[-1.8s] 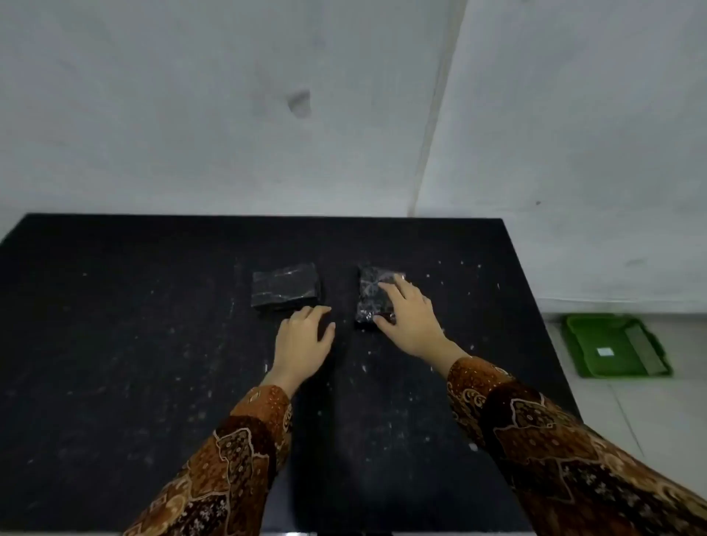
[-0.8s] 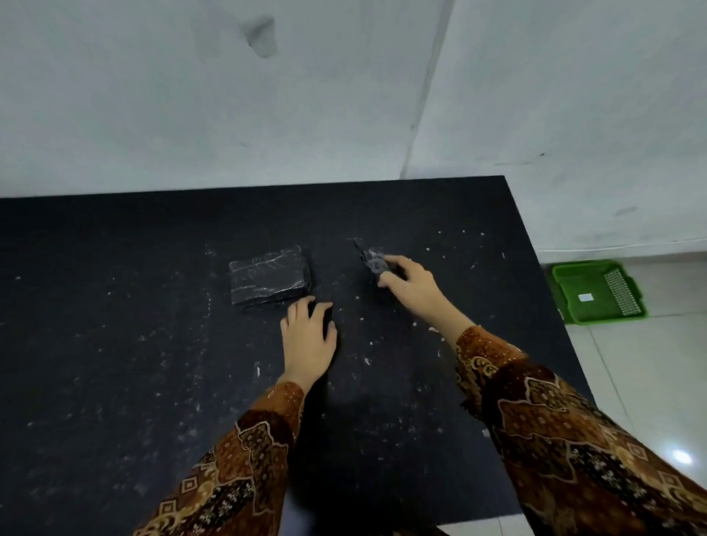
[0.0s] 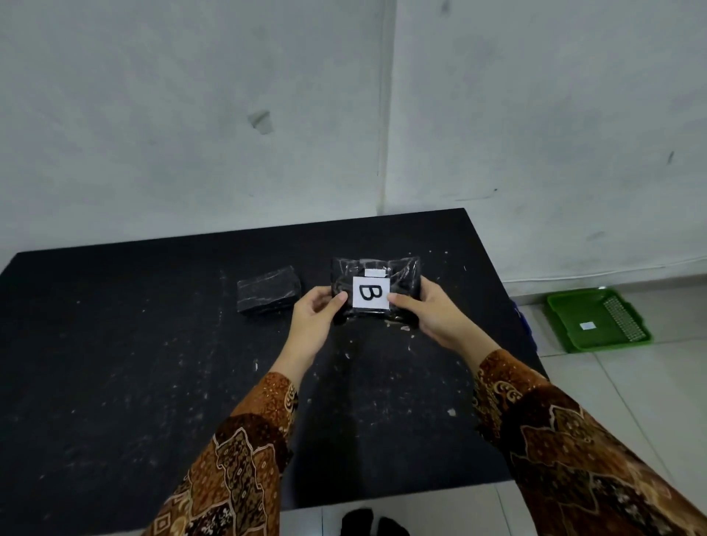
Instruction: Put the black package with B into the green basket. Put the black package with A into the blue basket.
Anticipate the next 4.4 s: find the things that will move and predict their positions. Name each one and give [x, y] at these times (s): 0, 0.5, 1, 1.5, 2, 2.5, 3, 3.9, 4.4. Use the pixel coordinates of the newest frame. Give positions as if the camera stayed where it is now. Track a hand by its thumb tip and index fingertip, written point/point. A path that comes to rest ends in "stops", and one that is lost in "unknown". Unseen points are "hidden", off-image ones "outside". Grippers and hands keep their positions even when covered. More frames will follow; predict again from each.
black pouch package labeled B: [376, 290] [366, 281] [402, 287] outside outside outside [643, 319] [585, 325] [585, 325]
left hand: [345, 294]/[345, 289] [338, 282]/[337, 266] [367, 283]/[374, 276] [575, 321]/[582, 318] outside [699, 261]/[696, 262] [603, 308]/[603, 308] [609, 308]/[609, 309] outside
right hand: [386, 298]/[385, 282] [375, 266]/[373, 250] [410, 290]/[411, 274] outside outside outside [644, 321]/[644, 317] [634, 316]/[628, 313] outside

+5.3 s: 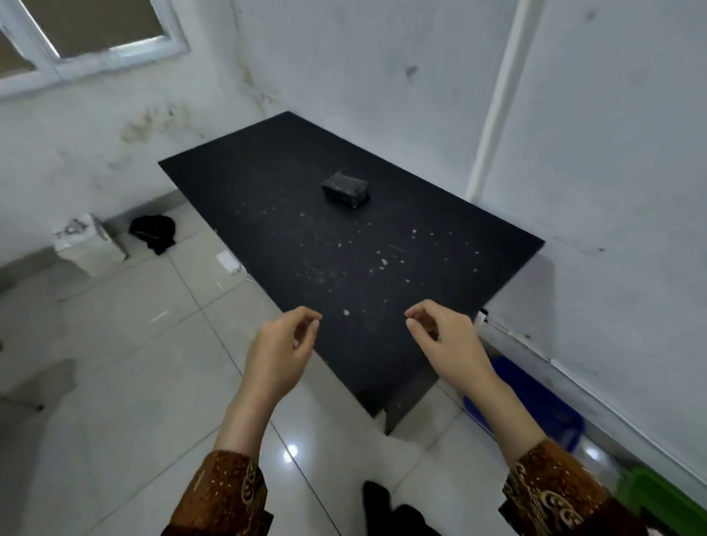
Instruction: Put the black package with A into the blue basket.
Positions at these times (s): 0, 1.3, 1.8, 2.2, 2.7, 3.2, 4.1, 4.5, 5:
black box package labeled A: [346, 189] [332, 161] [318, 120] [305, 108] [302, 121] [307, 117] [419, 297] [553, 386] [584, 393]
left hand: [315, 322]/[321, 318] [326, 196]/[339, 171] [321, 136]/[330, 137] [313, 109]/[324, 124] [324, 121]/[337, 114] [312, 131]/[324, 132] [426, 301]/[441, 299] [528, 381]/[542, 376] [544, 396]/[543, 389]
right hand: [407, 321]/[403, 317] [343, 202]/[372, 182] [343, 143]/[358, 146] [337, 128]/[336, 136] [323, 143]/[336, 140] [331, 142]/[353, 137] [448, 350]/[478, 352] [573, 440]/[589, 439] [577, 428]/[586, 432]

